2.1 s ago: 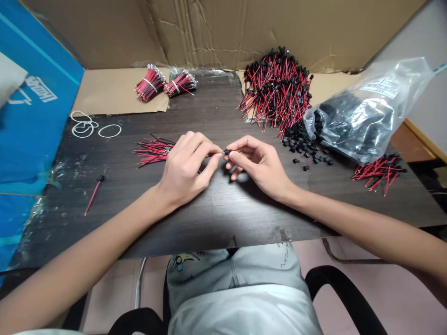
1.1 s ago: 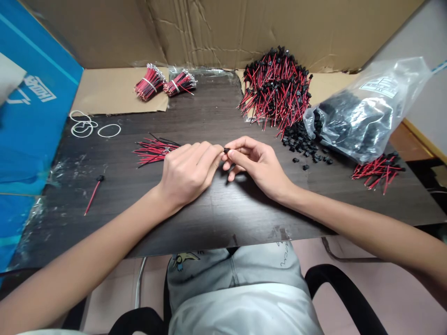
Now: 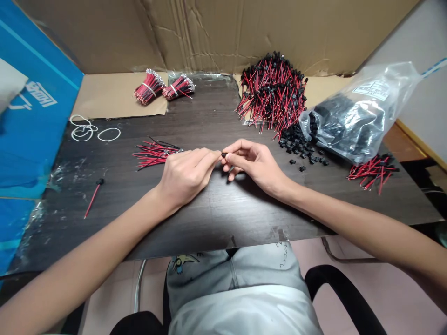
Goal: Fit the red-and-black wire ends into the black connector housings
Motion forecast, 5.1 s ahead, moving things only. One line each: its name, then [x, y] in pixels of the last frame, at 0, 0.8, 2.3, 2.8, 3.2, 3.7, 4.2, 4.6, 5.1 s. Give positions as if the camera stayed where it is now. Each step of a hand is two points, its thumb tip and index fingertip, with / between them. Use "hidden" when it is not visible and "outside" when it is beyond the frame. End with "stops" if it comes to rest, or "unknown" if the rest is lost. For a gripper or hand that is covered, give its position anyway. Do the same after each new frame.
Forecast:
black connector housing with red and black wires: [224, 154] [225, 128] hidden hidden hidden hidden hidden hidden hidden
black connector housing: hidden hidden [259, 183] [248, 180] [233, 162] [229, 156] stops
left hand: [216, 159]/[219, 158] [217, 159]/[221, 146] [195, 151]/[196, 150] [170, 136]/[174, 137] [196, 158]/[196, 158] [205, 150]/[207, 153] [217, 158]/[219, 160] [217, 160]/[222, 156] [218, 162]/[223, 157]
right hand: [222, 156]/[227, 156] [238, 136]/[226, 131] [286, 106]/[289, 109] [252, 182]/[254, 181] [234, 166]/[236, 161] [231, 163]/[227, 156] [229, 168]/[230, 155] [224, 168]/[231, 158] [224, 169]/[231, 158]

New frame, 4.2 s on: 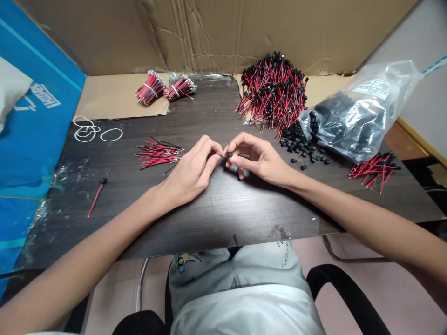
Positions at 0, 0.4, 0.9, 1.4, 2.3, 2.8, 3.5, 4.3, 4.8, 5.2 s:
black connector housing: [229, 154] [228, 155] [230, 157] [228, 160] [234, 144] [239, 140] [237, 142] [229, 152] stops
black wire: [223, 155] [221, 156] [223, 158] [223, 160] [217, 141] [226, 138] [224, 141] [217, 154] [218, 159] [216, 160]
left hand: [218, 157]/[220, 159] [218, 159]/[223, 156] [219, 161]/[224, 156] [221, 163]/[225, 156] [198, 144]/[198, 137] [195, 158]/[198, 157] [195, 158]/[201, 159] [198, 131]/[190, 120] [205, 136]/[199, 131] [204, 135]/[197, 130]
right hand: [230, 167]/[231, 154] [225, 167]/[232, 157] [225, 167]/[232, 157] [225, 171]/[231, 161] [232, 151]/[238, 147] [236, 145]/[242, 142] [235, 148]/[241, 144] [230, 157]/[229, 155] [230, 157]/[231, 160] [230, 157]/[232, 160]

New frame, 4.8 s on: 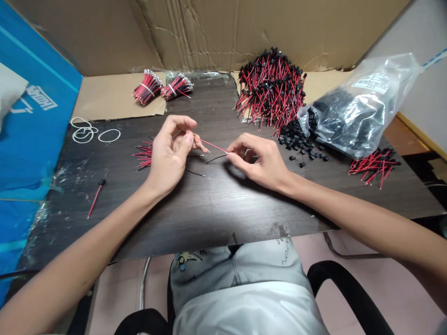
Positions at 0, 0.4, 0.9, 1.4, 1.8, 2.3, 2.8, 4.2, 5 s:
red wire: [212, 145] [211, 143] [213, 145] [199, 163] [221, 153] [220, 154] [221, 154] hidden hidden
left hand: [202, 135]/[196, 130] [200, 134]/[193, 129] [202, 139]/[202, 139] [218, 155]/[216, 159] [217, 156]/[216, 156] [215, 158]/[216, 157] [216, 158]/[215, 158] [219, 160]/[218, 160] [217, 162]/[220, 164]
right hand: [228, 156]/[229, 159] [228, 156]/[230, 159] [233, 153]/[238, 156] [227, 160]/[229, 160] [227, 158]/[229, 153] [225, 163]/[231, 155] [225, 162]/[230, 154] [225, 166]/[231, 156] [225, 167]/[231, 160]

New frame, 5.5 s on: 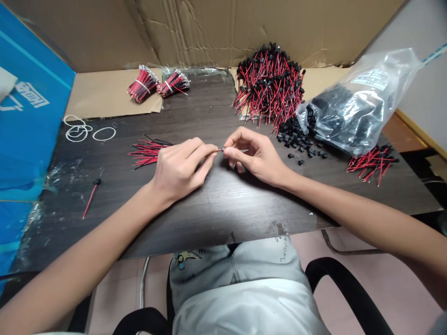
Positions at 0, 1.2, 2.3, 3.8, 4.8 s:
left hand: [212, 155]/[215, 153] [212, 157]/[214, 157] [189, 149]/[196, 149] [205, 154]/[209, 159] [211, 155]/[217, 156]
right hand: [224, 155]/[229, 152] [283, 89]/[276, 87] [286, 129]/[293, 124] [226, 159]/[223, 152] [222, 150]/[221, 149]

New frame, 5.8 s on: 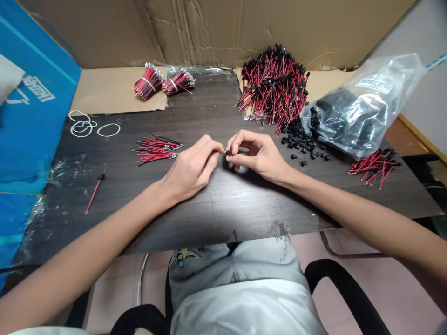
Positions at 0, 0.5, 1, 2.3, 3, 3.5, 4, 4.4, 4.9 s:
black connector housing: [228, 153] [227, 150] [226, 151] [225, 152] [225, 158] [225, 157] [239, 133] stops
black wire: [223, 153] [222, 151] [222, 150] [220, 151] hidden hidden [223, 130] stops
left hand: [216, 155]/[223, 156] [216, 154]/[222, 155] [215, 153]/[222, 154] [215, 154]/[222, 152] [220, 160]/[228, 158] [220, 158]/[229, 155] [173, 131]/[177, 124] [171, 148]/[181, 143] [179, 152]/[187, 147]
right hand: [225, 166]/[237, 156] [227, 160]/[235, 147] [225, 161]/[231, 148] [224, 158]/[231, 147] [224, 161]/[228, 154] [223, 163]/[231, 153] [237, 138]/[249, 131] [236, 140]/[246, 133] [236, 141]/[245, 133]

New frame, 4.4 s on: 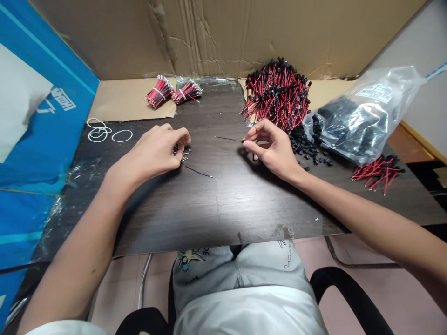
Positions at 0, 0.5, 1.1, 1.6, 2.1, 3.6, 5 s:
black connector housing: [243, 140] [243, 140] [239, 144] [239, 146] [238, 147] [228, 158] [234, 156]
black wire: [229, 139] [229, 138] [225, 143] [225, 145] [225, 145] [224, 158] hidden
left hand: [179, 152]/[189, 147] [186, 156]/[194, 152] [200, 139]/[202, 133] [189, 142]/[195, 134] [186, 144]/[191, 139] [218, 161]/[226, 157] [222, 163]/[234, 160]
right hand: [241, 145]/[251, 138] [241, 146]/[250, 139] [240, 148]/[246, 143] [239, 151]/[244, 145] [239, 151]/[244, 145] [229, 163]/[233, 158] [229, 164]/[234, 152]

